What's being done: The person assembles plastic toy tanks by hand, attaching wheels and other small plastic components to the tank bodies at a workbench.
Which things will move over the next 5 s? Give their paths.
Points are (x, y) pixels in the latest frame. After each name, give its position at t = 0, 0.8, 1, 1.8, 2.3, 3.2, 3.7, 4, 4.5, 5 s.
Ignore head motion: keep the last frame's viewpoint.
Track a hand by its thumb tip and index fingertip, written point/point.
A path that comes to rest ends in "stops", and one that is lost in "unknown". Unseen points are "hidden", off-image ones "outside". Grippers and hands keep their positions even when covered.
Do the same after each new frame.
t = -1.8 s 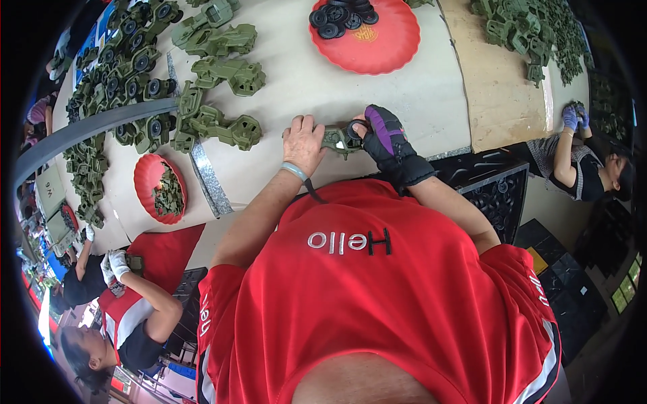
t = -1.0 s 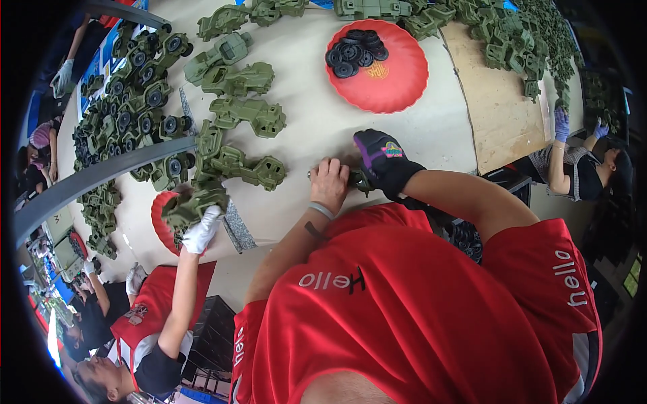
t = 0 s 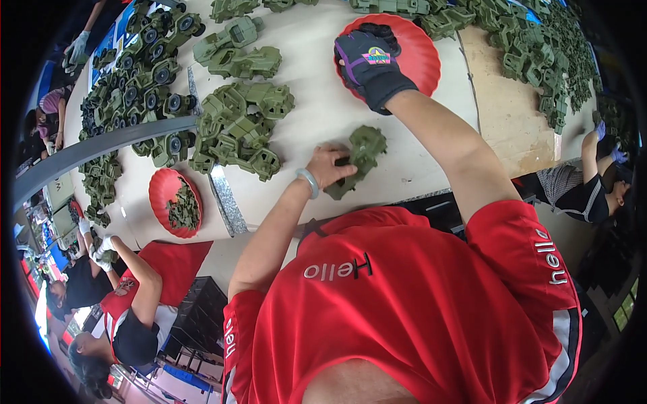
green toy vehicle body: (356, 160) (345, 139) (346, 142) (345, 161) (346, 156) (359, 161) (361, 164) (361, 169) stops
black toy wheel: hidden (364, 134) (363, 137) hidden hidden (335, 136) (335, 148) (335, 156) stops
black toy wheel: hidden hidden hidden hidden hidden (388, 142) (385, 167) (384, 169) hidden hidden
left hand: (352, 171)/(345, 153) (347, 164)/(335, 143) (350, 168)/(336, 148) (352, 173)/(341, 152) (353, 171)/(340, 152) (334, 166)/(352, 132) (342, 177)/(349, 138) (344, 187)/(349, 143) (352, 190)/(353, 155) (350, 188)/(349, 156)
right hand: (346, 62)/(344, 46) (373, 144)/(361, 125) (373, 147)/(361, 127) (337, 135)/(340, 128) (333, 124)/(340, 116) (391, 152)/(385, 135) (392, 178)/(380, 155) (386, 159)/(380, 139) (369, 161)/(365, 146) (367, 145)/(362, 135)

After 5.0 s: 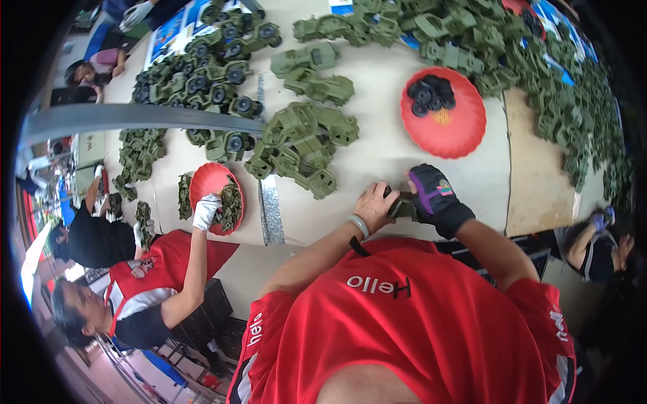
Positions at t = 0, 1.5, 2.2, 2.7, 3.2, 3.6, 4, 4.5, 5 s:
green toy vehicle body: hidden (301, 140) (399, 186) (406, 204) (405, 205) (406, 208) stops
black toy wheel: hidden hidden (443, 145) (437, 194) (427, 201) (428, 208) hidden hidden hidden
left hand: (392, 220)/(397, 191) (278, 159)/(284, 121) (381, 190)/(382, 176) (385, 215)/(394, 187) (389, 212)/(395, 190) (388, 211)/(396, 191) (390, 213)/(400, 197) (389, 213)/(399, 197) (386, 211)/(404, 187)
right hand: (416, 184)/(413, 174) (430, 122)/(426, 110) (443, 155)/(446, 136) (438, 206)/(438, 185) (433, 210)/(431, 199) (429, 212)/(435, 200) (409, 207)/(413, 197) (406, 212)/(414, 193) (413, 204)/(415, 192)

